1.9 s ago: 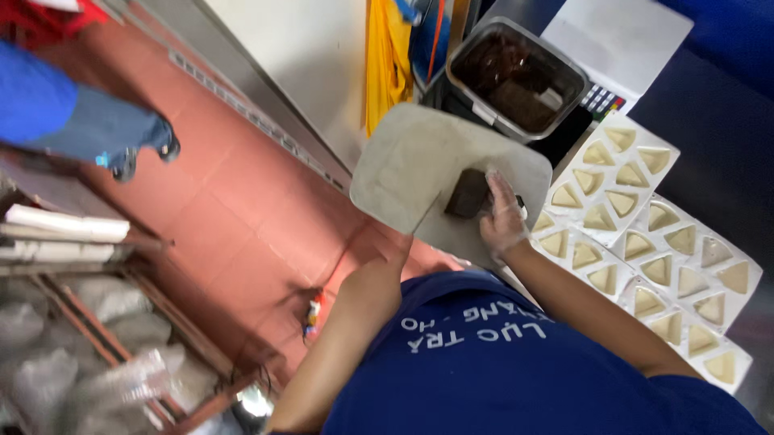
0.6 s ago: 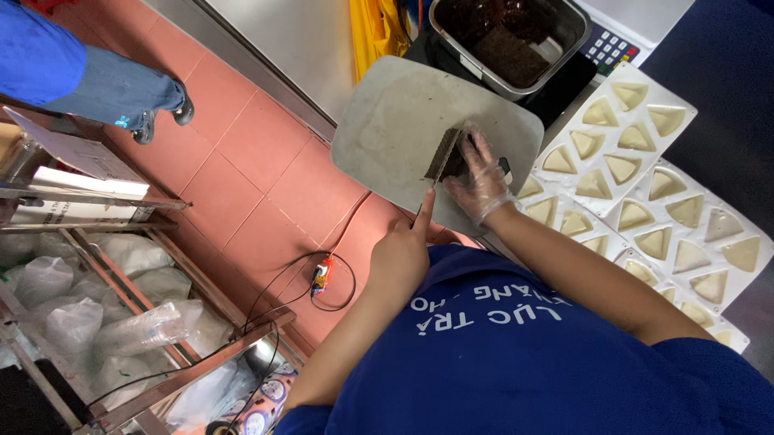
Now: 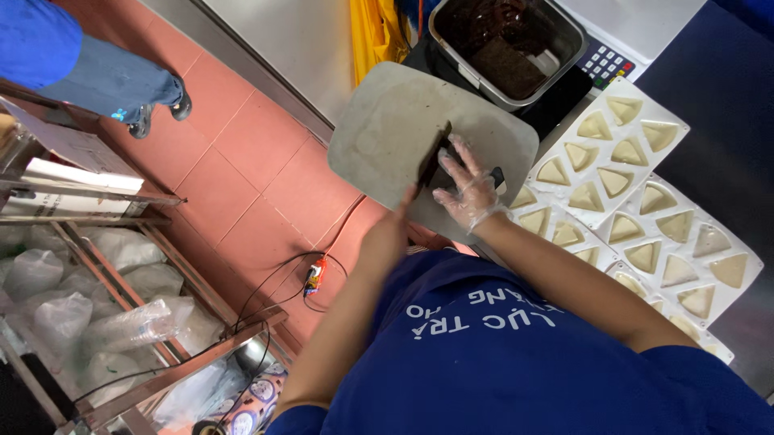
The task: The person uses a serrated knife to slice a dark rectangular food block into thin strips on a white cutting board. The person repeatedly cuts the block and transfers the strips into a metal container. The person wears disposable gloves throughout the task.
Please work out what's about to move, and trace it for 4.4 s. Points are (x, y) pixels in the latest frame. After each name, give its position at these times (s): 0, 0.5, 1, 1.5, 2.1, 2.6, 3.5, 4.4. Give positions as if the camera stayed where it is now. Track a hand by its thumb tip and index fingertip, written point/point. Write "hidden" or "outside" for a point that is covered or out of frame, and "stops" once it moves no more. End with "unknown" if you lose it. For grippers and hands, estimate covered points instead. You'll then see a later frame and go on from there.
serrated crinkle knife: (427, 166) (399, 146) (409, 154) (413, 143) (412, 144) (410, 146) (417, 144) (419, 140)
left hand: (403, 225)/(409, 183) (376, 212)/(383, 168) (385, 217)/(399, 171) (388, 215)/(397, 171) (387, 214)/(398, 168) (384, 217)/(395, 172) (391, 216)/(402, 168) (395, 211)/(405, 163)
right hand: (436, 194)/(441, 158) (431, 194)/(436, 173) (430, 195)/(429, 165) stops

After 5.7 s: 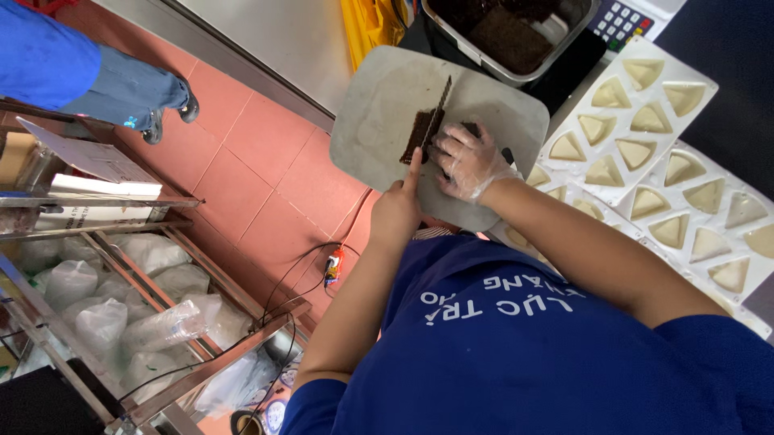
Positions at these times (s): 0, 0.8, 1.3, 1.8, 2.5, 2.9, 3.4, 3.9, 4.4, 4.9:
serrated crinkle knife: (432, 126) (407, 156) (439, 79) (428, 91) (448, 160) (419, 165) (411, 146) (416, 142) (418, 129) (417, 120)
dark food block: (464, 139) (466, 152) (467, 161) (467, 161) (461, 151) (458, 146) (449, 146) (452, 138) (450, 135) (456, 129)
left hand: (411, 198)/(415, 150) (399, 210)/(391, 180) (422, 149)/(418, 106) (423, 171)/(416, 123) (443, 238)/(439, 191) (404, 221)/(397, 185) (403, 224)/(399, 178) (409, 219)/(404, 170) (408, 210)/(406, 159) (410, 205)/(405, 154)
right hand: (440, 179)/(435, 151) (434, 193)/(436, 154) (448, 101)/(465, 87) (497, 131)/(497, 109) (461, 166)/(469, 129) (442, 172)/(444, 137) (435, 187)/(433, 155) (438, 182)/(437, 160) (439, 180)/(436, 160) (443, 177)/(442, 150)

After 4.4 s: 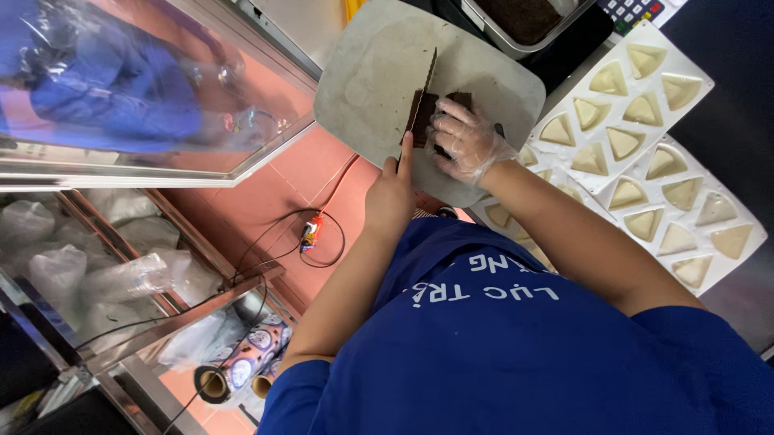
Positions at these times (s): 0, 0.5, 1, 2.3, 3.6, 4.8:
serrated crinkle knife: (421, 101) (421, 92) (423, 100) outside (450, 139) (433, 119)
dark food block: (455, 112) (462, 107) (460, 102) (464, 143) (465, 134) (474, 123)
left hand: (401, 187)/(405, 133) (404, 182)/(404, 128) (408, 185)/(407, 128) (443, 79)/outside (431, 220)/(431, 171) (399, 196)/(414, 147)
right hand: (436, 159)/(435, 137) (441, 156)/(443, 127) (436, 151)/(435, 123) (520, 10)/(519, 1) (464, 145)/(480, 100) (446, 167)/(448, 140)

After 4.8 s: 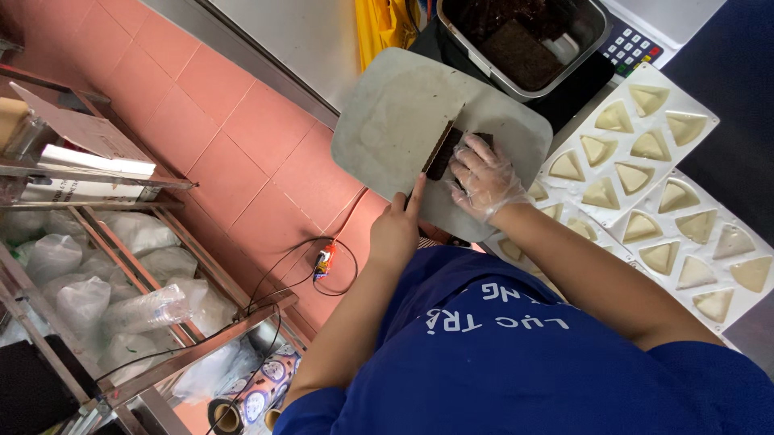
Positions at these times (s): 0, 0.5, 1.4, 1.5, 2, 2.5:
serrated crinkle knife: (439, 146) (441, 140) (449, 125) stops
left hand: (408, 219)/(422, 172) (413, 215)/(420, 166) (418, 203)/(426, 158) (419, 201)/(427, 154) (418, 204)/(427, 155) (420, 207)/(428, 160)

